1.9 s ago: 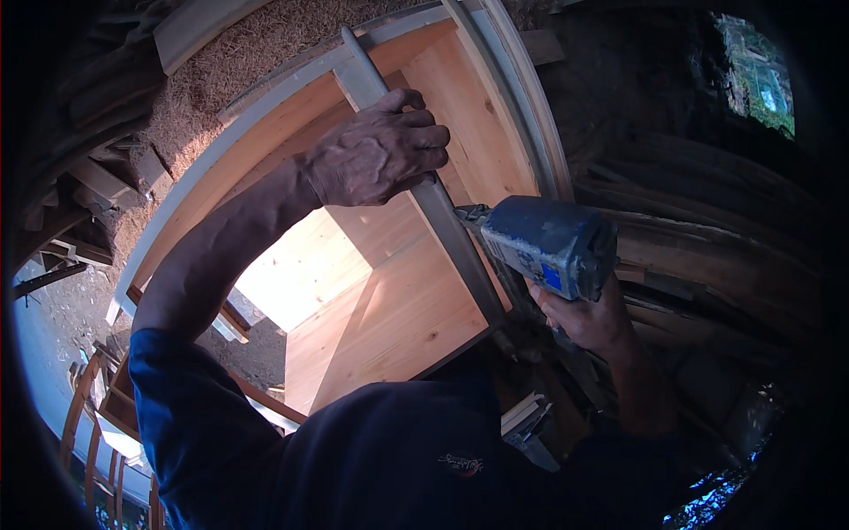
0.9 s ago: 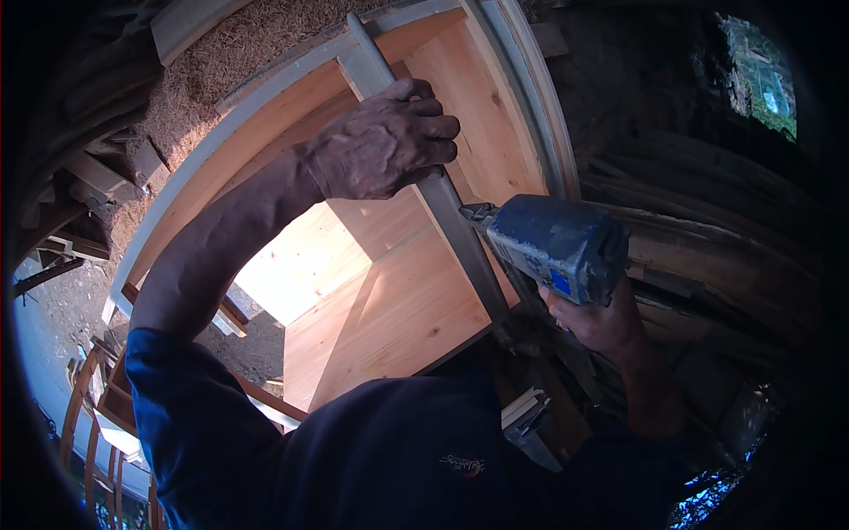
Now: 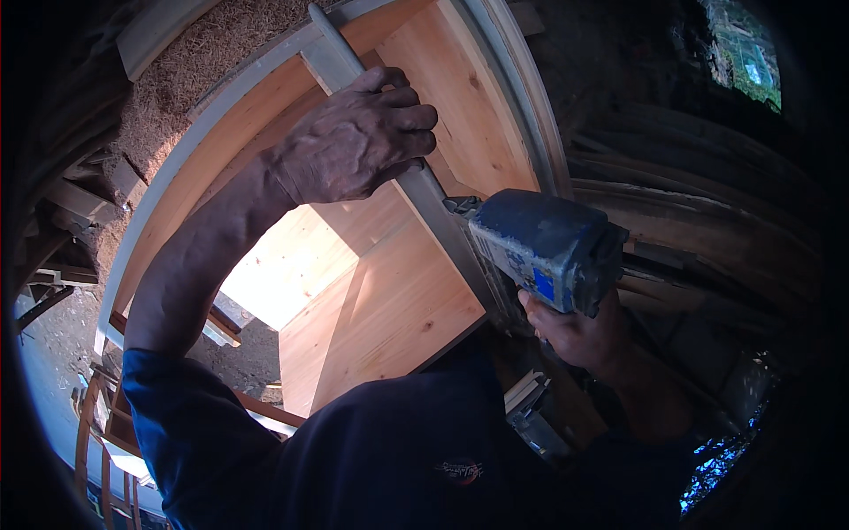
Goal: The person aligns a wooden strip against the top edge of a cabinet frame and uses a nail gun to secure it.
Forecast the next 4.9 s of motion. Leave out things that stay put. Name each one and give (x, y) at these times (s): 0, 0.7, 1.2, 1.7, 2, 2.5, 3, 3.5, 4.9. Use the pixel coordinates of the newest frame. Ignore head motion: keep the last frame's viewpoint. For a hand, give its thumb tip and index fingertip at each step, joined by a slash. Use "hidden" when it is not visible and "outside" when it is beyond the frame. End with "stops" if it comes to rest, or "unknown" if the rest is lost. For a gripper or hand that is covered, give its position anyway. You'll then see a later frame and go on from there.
blue and grey nail gun: (540, 249) (542, 251) (559, 244) (553, 91) (518, 71) (506, 75) (509, 80) (537, 113) (505, 72)
thin wooden strip: (427, 185) (426, 184) (422, 180) (421, 157) (424, 157) (424, 154) (422, 156) (399, 141) (392, 124)
left hand: (407, 168)/(416, 148) (402, 166)/(417, 146) (404, 165)/(416, 145) (369, 122)/(392, 110) (414, 122)/(420, 105) (415, 117)/(418, 105) (399, 114)/(405, 103) (351, 57)/(356, 51) (348, 43)/(352, 37)
right hand: (529, 295)/(528, 272) (529, 297)/(529, 272) (543, 297)/(552, 254) (552, 152)/(553, 144) (519, 130)/(518, 122) (507, 134)/(502, 125) (508, 141)/(511, 137) (531, 177)/(531, 162) (505, 141)/(504, 133)

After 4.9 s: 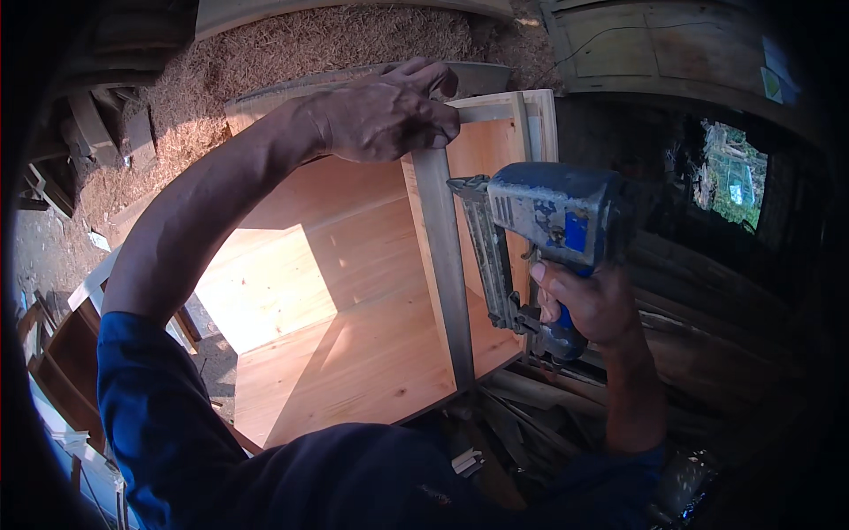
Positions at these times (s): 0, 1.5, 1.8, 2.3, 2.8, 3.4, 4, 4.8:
blue and grey nail gun: (550, 221) (547, 229) (565, 231) (562, 145) (550, 140) (549, 142) (550, 137) (580, 172)
thin wooden strip: (443, 223) (445, 226) (443, 227) (448, 248) (453, 246) (450, 249) stops
left hand: (435, 138)/(438, 132) (440, 142)/(443, 133) (435, 130)/(453, 118) (458, 236)/(407, 209) (467, 188)/(427, 176) (468, 188)/(430, 173) (470, 188)/(436, 183) (461, 187)/(433, 179)
right hand: (535, 271)/(535, 265) (530, 277)/(530, 275) (546, 276)/(545, 273) (545, 199)/(546, 221) (533, 190)/(535, 212) (533, 200)/(521, 182) (531, 191)/(536, 209) (554, 232)/(556, 244)

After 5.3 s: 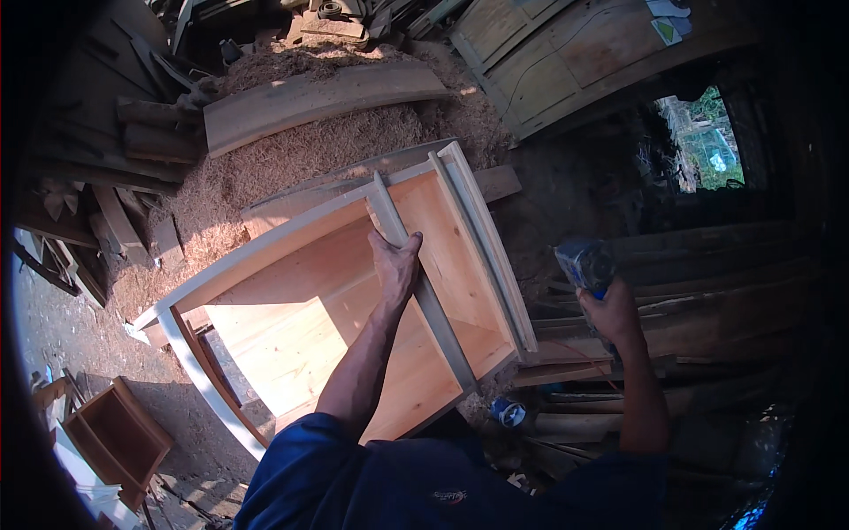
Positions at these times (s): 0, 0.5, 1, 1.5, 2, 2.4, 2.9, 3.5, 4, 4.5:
blue and grey nail gun: (586, 268) (522, 274) (470, 293) hidden hidden hidden hidden hidden hidden hidden
left hand: (412, 232)/(386, 230) (379, 235)/(354, 223) (375, 244)/(348, 226) (396, 258)/(365, 218) (399, 259)/(364, 218) (409, 253)/(366, 221) (342, 421)/(333, 391) (284, 436)/(281, 419) (283, 420)/(270, 398) (386, 460)/(392, 429)
right hand: (575, 290)/(584, 279) (519, 293)/(517, 287) (464, 303)/(465, 291) (437, 284)/(441, 271) (448, 275)/(449, 264) (476, 275)/(474, 266) (545, 356)/(546, 347) (436, 487)/(444, 479) (468, 510)/(487, 512) outside

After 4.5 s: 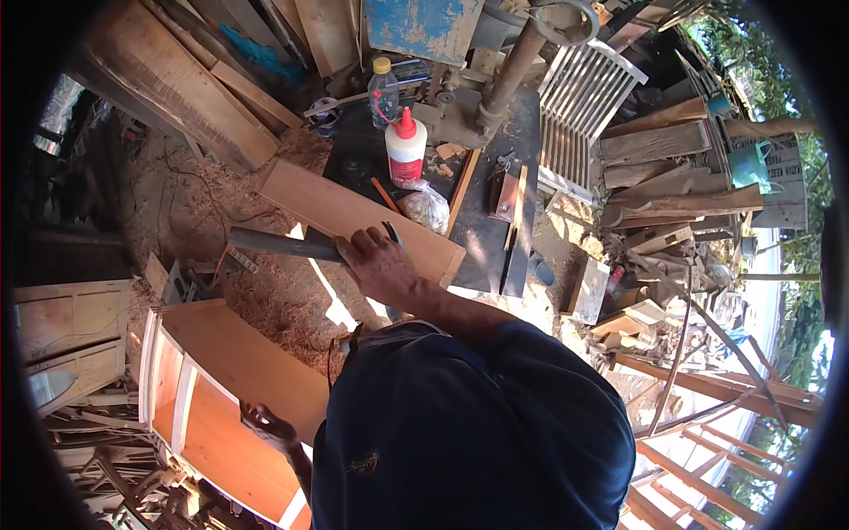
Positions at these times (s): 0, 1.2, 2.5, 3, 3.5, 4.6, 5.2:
dark claw hammer: (305, 248) (480, 216) stops
dark pencil: (511, 235) (528, 252) (606, 202) hidden hidden hidden hidden
flat wooden board: (358, 219) (358, 219) (358, 219) (358, 219) (358, 219) (350, 181) (348, 201)
flat wooden board: (355, 233) (355, 233) (355, 233) (355, 233) (355, 233) (355, 233) (339, 221)
left hand: (260, 405)/(244, 399) (379, 282)/(377, 249) (356, 300)/(354, 290) (360, 311)/(357, 299) (366, 325)/(361, 315) (324, 272)/(336, 268) (312, 304)/(321, 292)
right hand: (352, 264)/(346, 241) (526, 250)/(531, 247) (606, 219)/(604, 200) unknown

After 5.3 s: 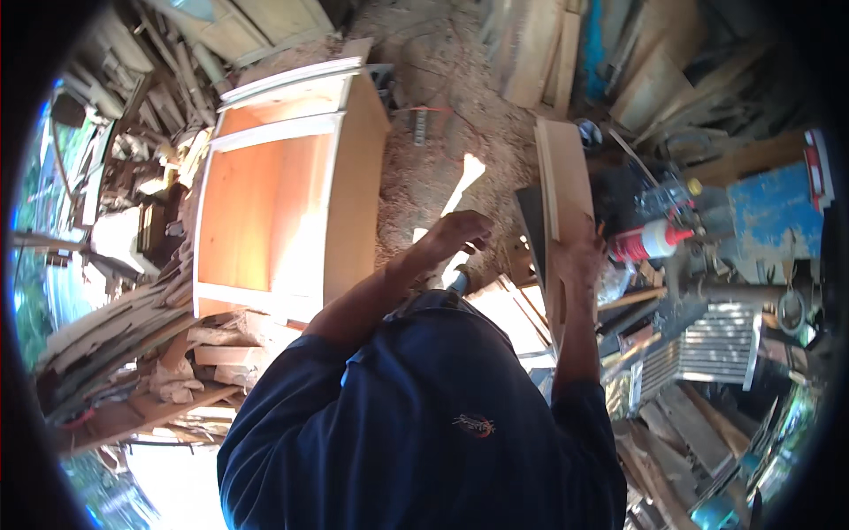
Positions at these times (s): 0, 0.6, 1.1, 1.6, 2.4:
flat wooden board: (570, 219) (310, 207) (260, 277) (279, 157) (292, 105)
flat wooden board: (552, 223) (299, 230) (259, 302) (270, 324) (276, 344)
left hand: (484, 224)/(491, 227) (318, 221)/(337, 207) (257, 294)/(268, 277) (252, 327)/(256, 323) (266, 345)/(265, 344)
right hand: (554, 243)/(587, 215) (358, 264)/(347, 209) (282, 301)/(269, 264) (321, 177)/(304, 146) (318, 127)/(308, 102)

